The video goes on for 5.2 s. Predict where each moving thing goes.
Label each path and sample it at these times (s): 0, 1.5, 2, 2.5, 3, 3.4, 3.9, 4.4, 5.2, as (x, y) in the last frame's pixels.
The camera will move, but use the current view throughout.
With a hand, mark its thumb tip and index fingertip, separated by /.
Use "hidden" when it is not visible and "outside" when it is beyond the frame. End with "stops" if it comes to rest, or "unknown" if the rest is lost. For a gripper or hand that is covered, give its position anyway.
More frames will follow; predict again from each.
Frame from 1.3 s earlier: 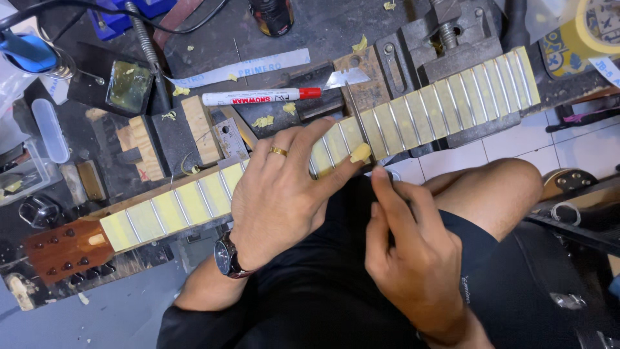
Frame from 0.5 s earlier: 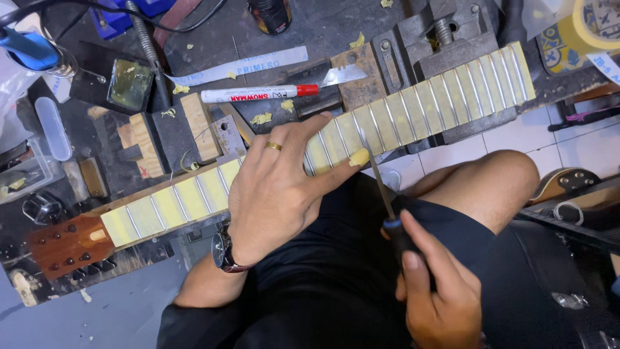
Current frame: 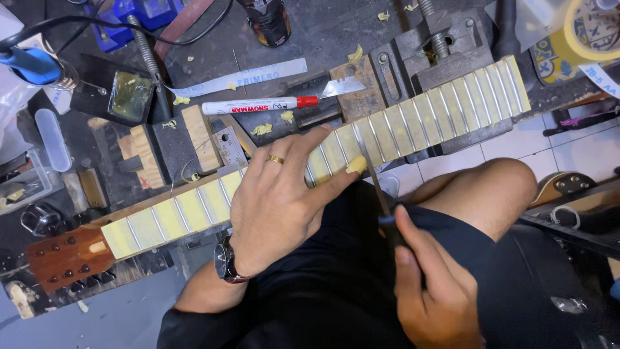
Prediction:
metal file with black and blue handle: (385, 208) (397, 210) (395, 214) (415, 213) (409, 230) (381, 237) (370, 216) (362, 202) (376, 224)
left hand: (320, 176)/(355, 166) (317, 181)/(355, 150) (318, 181)/(359, 150) (330, 171)/(351, 145) (337, 210)/(352, 185) (306, 183)/(328, 169) (292, 175)/(335, 172) (298, 178)/(335, 170) (302, 180)/(335, 179)
right hand: (403, 248)/(399, 212) (410, 255)/(418, 220) (408, 259)/(417, 222) (419, 258)/(431, 222) (406, 280)/(426, 243) (391, 281)/(403, 246) (386, 255)/(387, 220) (377, 242)/(378, 206) (387, 266)/(388, 229)

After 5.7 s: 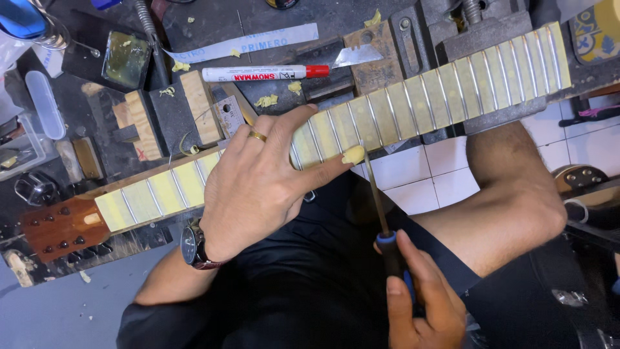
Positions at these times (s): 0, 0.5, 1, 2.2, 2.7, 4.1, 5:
metal file with black and blue handle: (384, 225) (386, 226) (386, 192) (380, 212) (368, 154) (373, 173) (376, 182)
right hand: (394, 276)/(399, 233) (391, 269)/(396, 233) (398, 240)/(407, 200) (385, 247)/(393, 217) (376, 212)/(381, 176) (391, 224)/(395, 181) (391, 235)/(396, 192)

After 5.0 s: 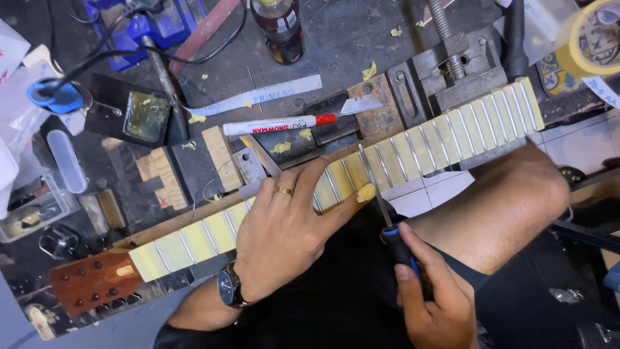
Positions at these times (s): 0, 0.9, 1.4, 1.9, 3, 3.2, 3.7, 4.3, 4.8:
metal file with black and blue handle: (387, 218) (394, 238) (398, 251) (388, 222) (399, 243) (384, 203) (382, 192) (406, 248) (394, 205)
left hand: (330, 201)/(360, 191) (318, 196)/(366, 190) (314, 194)/(363, 191) (320, 199)/(364, 193) (322, 201)/(360, 187) (323, 201)/(362, 187) (324, 202)/(361, 191) (318, 195)/(366, 192) (331, 200)/(363, 195)
right hand: (405, 266)/(405, 227) (405, 289)/(411, 252) (408, 286)/(410, 259) (399, 257)/(400, 227) (408, 281)/(410, 243) (399, 248)/(399, 211) (403, 246)/(401, 205) (415, 289)/(423, 252) (410, 248)/(411, 210)

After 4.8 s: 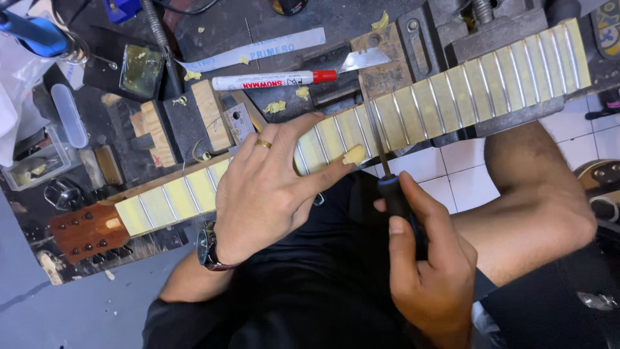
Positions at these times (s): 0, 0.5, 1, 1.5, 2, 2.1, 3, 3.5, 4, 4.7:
metal file with black and blue handle: (386, 169) (395, 233) (382, 190) (390, 218) (390, 219) (383, 207) (380, 185) (381, 188) (379, 187) (382, 216)
right hand: (399, 218)/(405, 175) (401, 268)/(407, 236) (395, 234)/(398, 203) (394, 257)/(404, 228) (391, 252)/(396, 228) (385, 246)/(390, 224) (388, 235)/(396, 196) (389, 237)/(397, 198) (387, 235)/(393, 197) (382, 258)/(382, 237)

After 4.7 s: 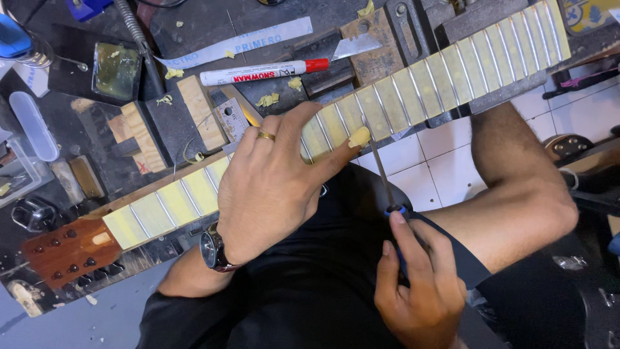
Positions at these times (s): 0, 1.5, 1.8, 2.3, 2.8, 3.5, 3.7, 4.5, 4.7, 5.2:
metal file with black and blue handle: (390, 198) (389, 183) (392, 183) (400, 207) (381, 163) (388, 198) (367, 145) (370, 141) (389, 194) (389, 196)
left hand: (315, 155)/(350, 141) (310, 153)/(353, 136) (328, 151)/(353, 142) (314, 151)/(357, 138) (317, 148)/(348, 137) (308, 160)/(350, 135) (318, 156)/(349, 133) (315, 157)/(352, 132) (313, 157)/(351, 133) (313, 151)/(349, 140)
right hand: (394, 239)/(394, 218) (396, 218)/(402, 187) (403, 222)/(395, 196) (408, 247)/(408, 218) (391, 205)/(396, 173) (393, 236)/(382, 201) (378, 202)/(366, 161) (378, 193)/(380, 157) (391, 228)/(392, 204) (389, 232)/(395, 210)

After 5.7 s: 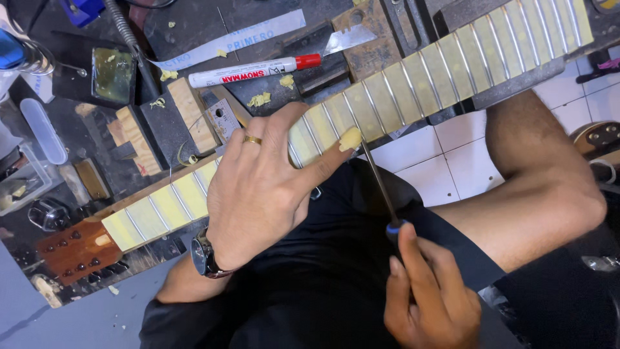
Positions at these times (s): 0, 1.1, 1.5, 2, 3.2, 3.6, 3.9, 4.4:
metal file with black and blue handle: (392, 216) (393, 215) (389, 212) (389, 217) (366, 167) (363, 183) (369, 182) (375, 177)
left hand: (297, 159)/(346, 139) (301, 153)/(350, 135) (295, 154)/(340, 142) (293, 154)/(341, 140) (311, 158)/(338, 146) (311, 160)/(336, 152) (308, 159)/(340, 145) (296, 164)/(337, 144)
right hand: (394, 251)/(400, 221) (393, 243)/(399, 213) (399, 243)/(385, 225) (397, 248)/(383, 224) (378, 209)/(367, 176) (374, 224)/(362, 200) (369, 221)/(368, 199) (381, 224)/(384, 193)

